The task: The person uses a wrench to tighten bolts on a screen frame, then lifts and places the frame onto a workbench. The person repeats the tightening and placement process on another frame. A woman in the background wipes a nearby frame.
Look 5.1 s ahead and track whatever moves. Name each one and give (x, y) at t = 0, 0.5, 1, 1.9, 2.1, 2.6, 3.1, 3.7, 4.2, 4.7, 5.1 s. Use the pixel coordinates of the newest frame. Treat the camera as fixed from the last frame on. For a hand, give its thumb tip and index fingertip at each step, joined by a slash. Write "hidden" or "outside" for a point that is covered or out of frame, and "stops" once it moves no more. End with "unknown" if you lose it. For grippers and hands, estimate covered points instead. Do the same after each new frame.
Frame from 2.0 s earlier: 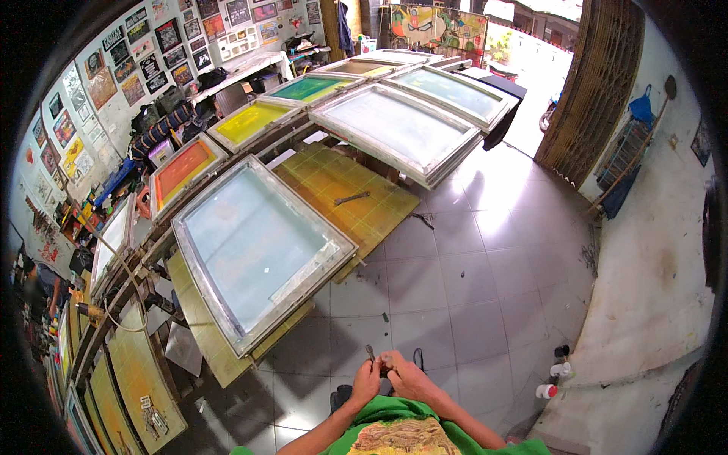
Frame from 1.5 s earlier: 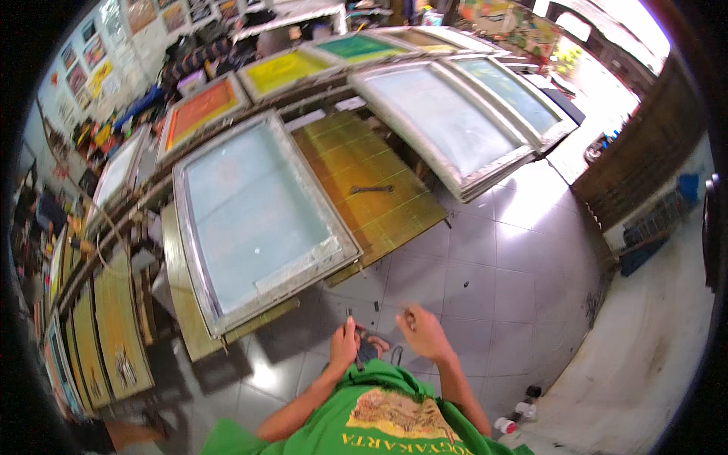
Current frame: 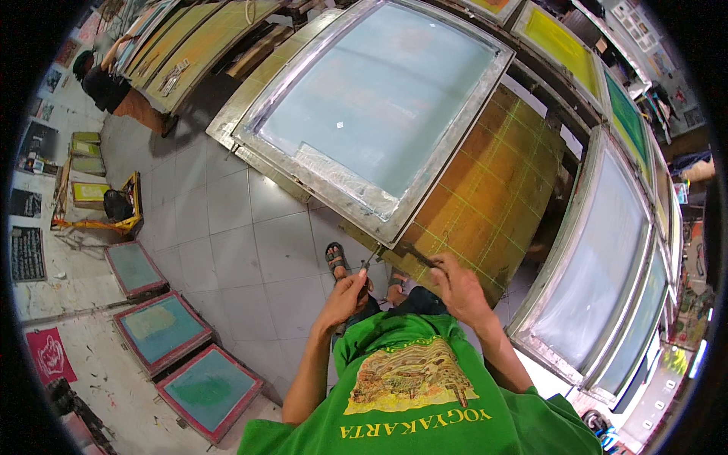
large dark open-end wrench: (425, 259) (410, 258) (405, 267) (397, 273) (384, 279) hidden hidden hidden (471, 259) stops
left hand: (363, 271)/(369, 293) (364, 271)/(363, 292) (367, 269)/(385, 280) (365, 262)/(360, 287) (366, 264)/(361, 289) (372, 269)/(368, 287) (368, 275)/(368, 280) (372, 269)/(366, 278) (379, 265)/(378, 278) (385, 274)/(368, 273) (386, 270)/(385, 276)
right hand: (436, 268)/(438, 261) (398, 258)/(402, 256) (400, 264)/(401, 256) (402, 268)/(390, 268) (390, 268)/(386, 275) (346, 214)/(358, 228) (313, 251)/(320, 244) (459, 232)/(463, 230) (378, 289)/(374, 300) (362, 280)/(367, 290) (368, 280)/(363, 285)

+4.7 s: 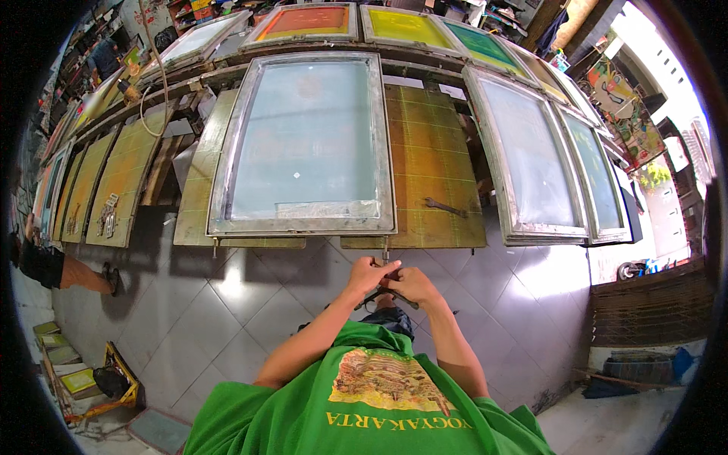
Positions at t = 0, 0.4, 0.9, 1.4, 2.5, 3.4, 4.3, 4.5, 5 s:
bunch of small metal wrenches: (383, 286) (387, 284) (392, 273) (389, 268) (392, 279) stops
left hand: (398, 262)/(384, 274) (397, 259)/(397, 268) (400, 255)/(399, 261) (398, 258)/(389, 269) (400, 263)/(394, 266) (393, 253)/(389, 258) (393, 261)/(388, 271) (393, 264)/(385, 273) (393, 259)/(389, 261)
right hand: (384, 281)/(392, 288) (388, 278)/(386, 286) (389, 278)/(387, 285) (389, 279)/(392, 285) (387, 284)/(395, 286) (389, 284)/(393, 290) (382, 284)/(381, 290) (382, 284)/(377, 285) (389, 283)/(397, 283)

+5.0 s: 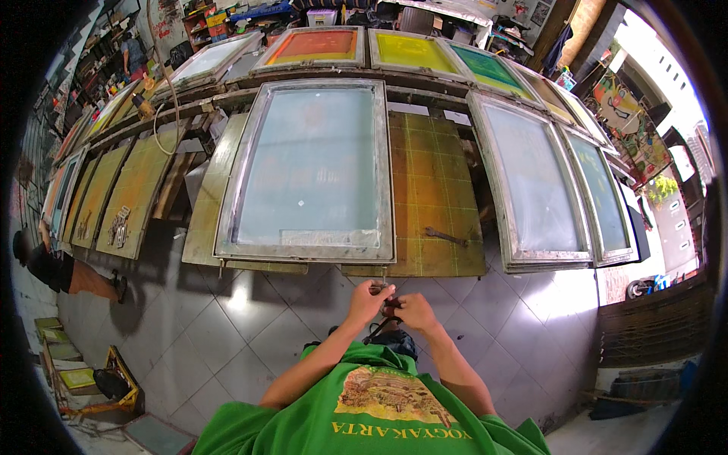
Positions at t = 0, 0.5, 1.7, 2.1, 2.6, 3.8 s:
bunch of small metal wrenches: (388, 308) (385, 311) (390, 318) (393, 297) (394, 288) (404, 290)
left hand: (392, 287)/(388, 288) (391, 287)/(393, 293) (385, 282)/(385, 289) (379, 277)/(384, 283) (388, 273)/(387, 283) (395, 275)/(395, 283)
right hand: (388, 309)/(396, 310) (388, 313)/(392, 315) (381, 317)/(389, 324) (386, 282)/(386, 298) (384, 286)/(391, 289) (392, 287)/(391, 284)

